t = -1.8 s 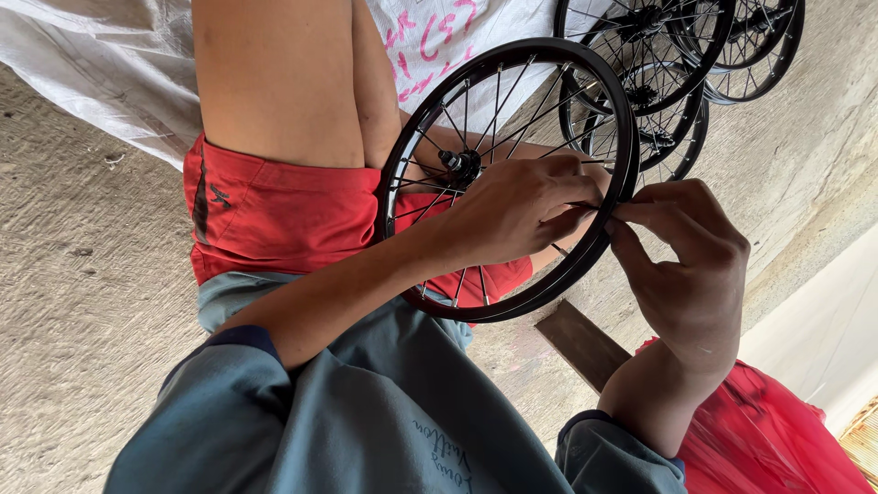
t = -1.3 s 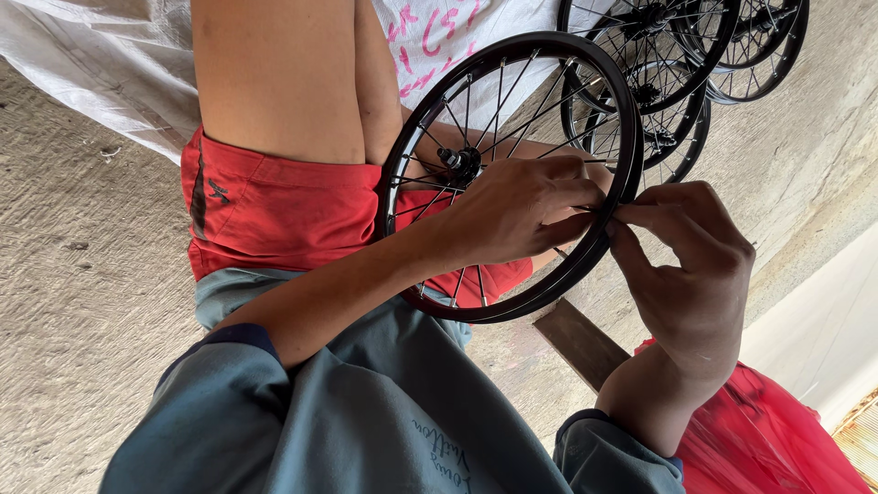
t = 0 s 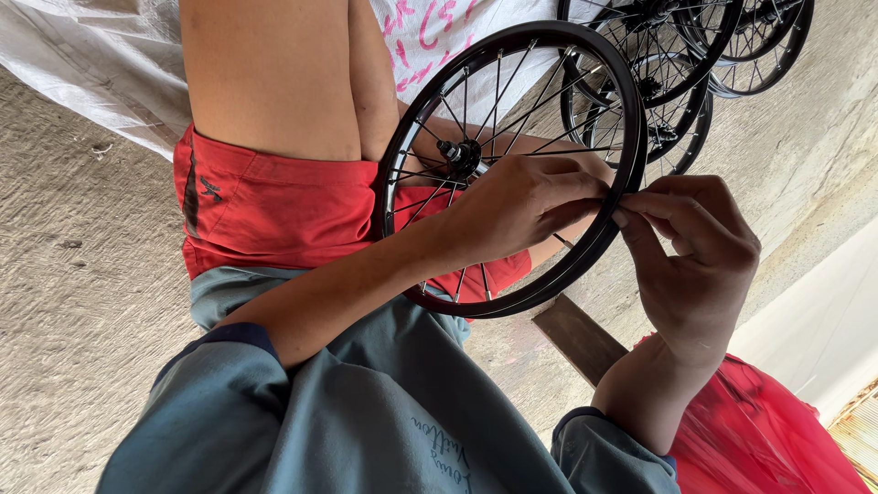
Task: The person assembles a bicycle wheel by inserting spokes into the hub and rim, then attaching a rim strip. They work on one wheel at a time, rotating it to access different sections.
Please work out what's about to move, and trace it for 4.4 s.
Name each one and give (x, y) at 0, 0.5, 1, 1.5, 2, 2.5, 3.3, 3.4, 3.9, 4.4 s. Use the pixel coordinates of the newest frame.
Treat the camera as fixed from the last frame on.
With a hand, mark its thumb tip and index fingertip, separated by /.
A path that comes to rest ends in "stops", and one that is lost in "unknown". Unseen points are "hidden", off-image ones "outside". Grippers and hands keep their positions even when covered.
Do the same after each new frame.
right hand: (619, 208)/(626, 199) (617, 211)/(626, 190) (616, 211)/(622, 197) (612, 214)/(624, 198) (612, 217)/(621, 200) (612, 220)/(623, 204) (616, 218)/(636, 191) (617, 218)/(636, 193) (621, 212)/(638, 203) (628, 209)/(644, 196)

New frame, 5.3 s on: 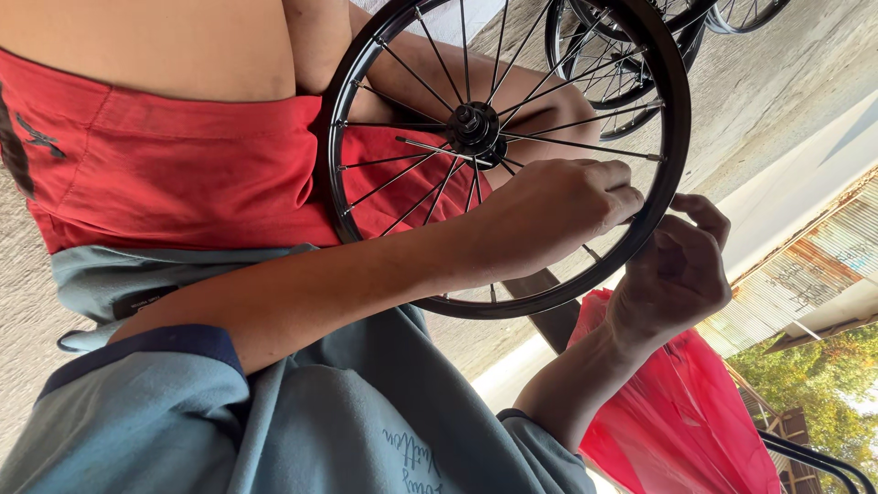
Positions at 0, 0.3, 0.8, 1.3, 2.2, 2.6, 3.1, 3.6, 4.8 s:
left hand: (606, 221)/(622, 209) (612, 217)/(630, 199) (605, 214)/(624, 197) (609, 217)/(634, 199) (608, 216)/(622, 200) (602, 212)/(617, 198) (603, 214)/(626, 197) (600, 217)/(616, 203) (601, 215)/(604, 207)
right hand: (641, 220)/(657, 217) (645, 214)/(659, 211) (635, 221)/(653, 212) (633, 227)/(651, 212) (630, 217)/(645, 204) (630, 224)/(645, 207) (639, 221)/(654, 201) (627, 220)/(640, 205) (629, 221)/(637, 213)

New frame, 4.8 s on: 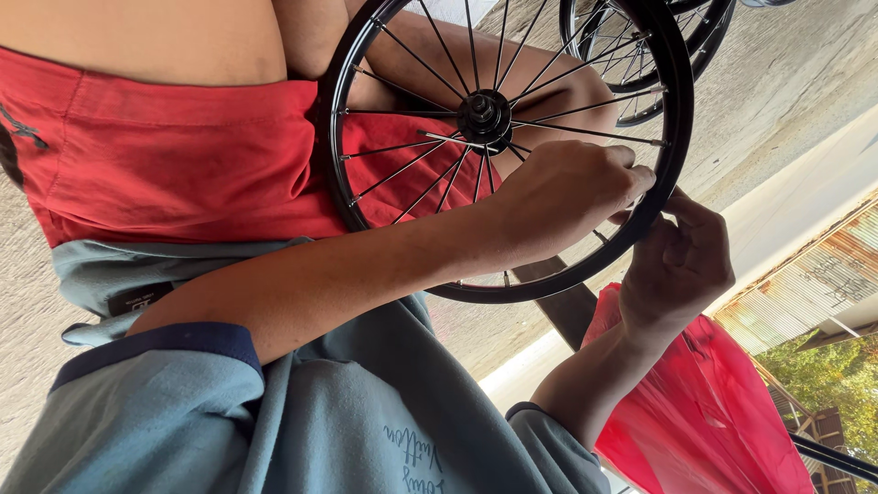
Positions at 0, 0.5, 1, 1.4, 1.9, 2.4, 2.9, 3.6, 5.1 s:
small black spoked bicycle wheel: (503, 125) (505, 133) (517, 153) (502, 144) (524, 116) (530, 113) (531, 114) (534, 110) (538, 108)
small silver spoke nipple: hidden hidden (582, 230) (611, 222) hidden hidden hidden hidden hidden
left hand: (622, 202)/(625, 193) (622, 223)/(632, 201) (539, 221)/(572, 191) (576, 216)/(593, 194) (635, 206)/(649, 185) (648, 210)/(667, 181) (638, 238)/(667, 186) (637, 223)/(680, 189) (656, 209)/(675, 178)
right hand: (654, 208)/(663, 199) (632, 224)/(648, 220) (579, 235)/(612, 230) (611, 210)/(630, 204) (666, 207)/(686, 205) (671, 219)/(695, 209) (664, 219)/(699, 213) (673, 214)/(699, 211) (687, 194)/(709, 200)

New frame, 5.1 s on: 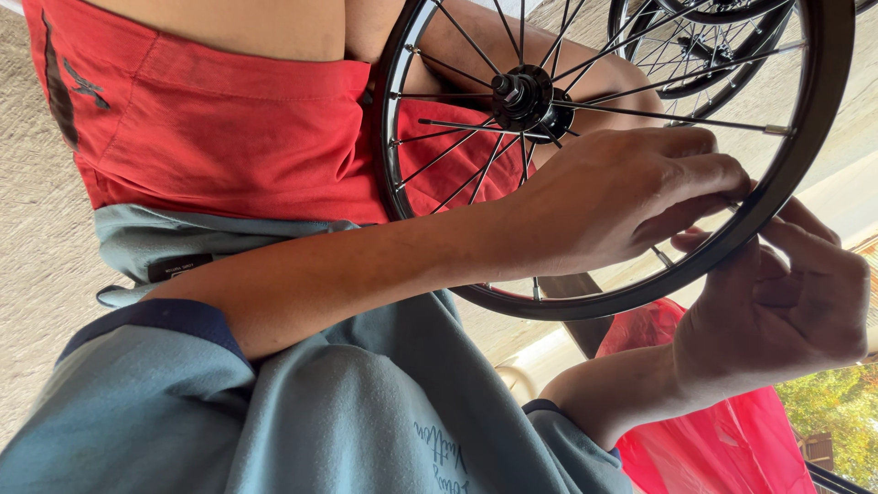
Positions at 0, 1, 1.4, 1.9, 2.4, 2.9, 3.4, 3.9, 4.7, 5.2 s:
small black spoked bicycle wheel: (597, 107) (562, 117) (559, 135) (555, 138) (528, 130) (527, 131) (549, 150) (557, 159) (567, 164) (547, 157)
handful of silver spoke nipples: hidden hidden hidden hidden hidden hidden hidden (525, 148) (540, 151) (545, 156)
left hand: (712, 222)/(739, 193) (666, 220)/(699, 192) (595, 171)/(618, 158) (533, 128)/(558, 109) (522, 118)/(548, 96) (526, 115)/(548, 94) (557, 136)/(574, 125) (554, 141)/(579, 129) (567, 148)/(592, 136) (577, 156)/(601, 142)
right hand: (746, 210)/(770, 219) (702, 248)/(722, 211) (621, 216)/(657, 191) (632, 215)/(659, 201) (593, 209)/(635, 169) (597, 195)/(623, 176) (621, 204)/(638, 180) (634, 222)/(652, 203) (649, 225)/(666, 206) (609, 225)/(644, 192)

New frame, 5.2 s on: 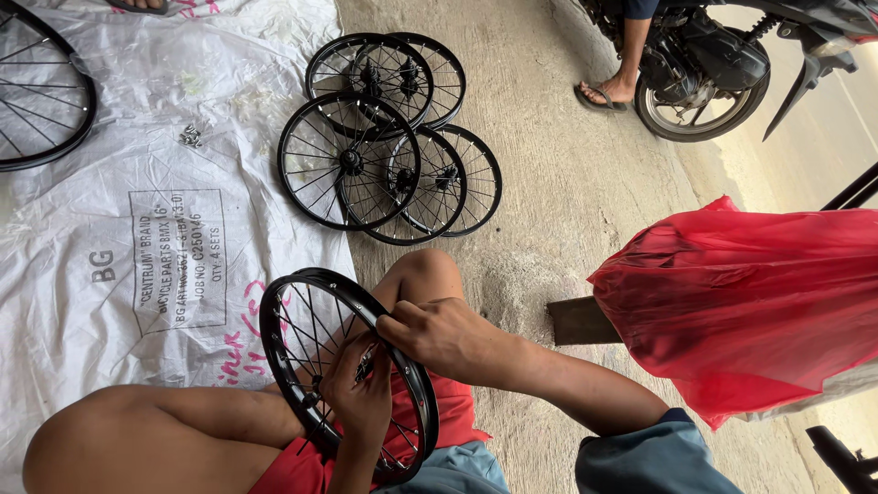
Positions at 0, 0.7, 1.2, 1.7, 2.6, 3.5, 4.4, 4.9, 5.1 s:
small black spoked bicycle wheel: (347, 376) (341, 382) (337, 367) (342, 351) (347, 343) (345, 343) (349, 342) (345, 345) (350, 339)
left hand: (379, 341)/(373, 329) (411, 364)/(377, 337) (429, 343)/(397, 319) (429, 330)/(379, 301) (439, 324)/(401, 310) (441, 320)/(408, 299) (443, 321)/(411, 299) stops
right hand: (406, 350)/(391, 327) (390, 330)/(388, 332) (404, 315)/(398, 314) (419, 281)/(413, 282) (414, 281)/(410, 279) (410, 290)/(396, 289) (415, 286)/(400, 287) (409, 300)/(391, 294) (415, 288)/(405, 286)

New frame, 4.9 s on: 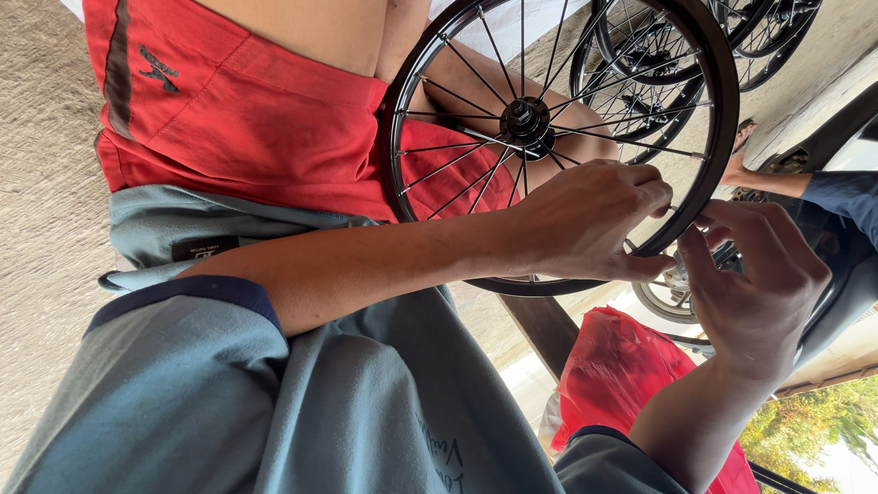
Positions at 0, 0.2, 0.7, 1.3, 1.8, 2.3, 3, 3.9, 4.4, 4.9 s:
small black spoked bicycle wheel: (554, 130) (554, 129) (554, 130) (553, 131) (554, 131) (552, 130) (552, 135) (553, 137) (557, 113) (537, 108)
left hand: (669, 273)/(649, 209) (664, 273)/(642, 211) (666, 273)/(648, 211) (664, 273)/(647, 209) (661, 272)/(646, 209) (664, 273)/(646, 206) (660, 275)/(647, 209) (655, 228)/(658, 210) (664, 173)/(690, 161) (586, 169)/(608, 166)
right hand: (681, 224)/(701, 209) (685, 219)/(696, 213) (680, 222)/(697, 206) (679, 222)/(694, 212) (672, 220)/(691, 220) (676, 215)/(689, 214) (677, 222)/(684, 229) (679, 222)/(701, 193) (560, 168)/(563, 152) (537, 137)/(524, 130)

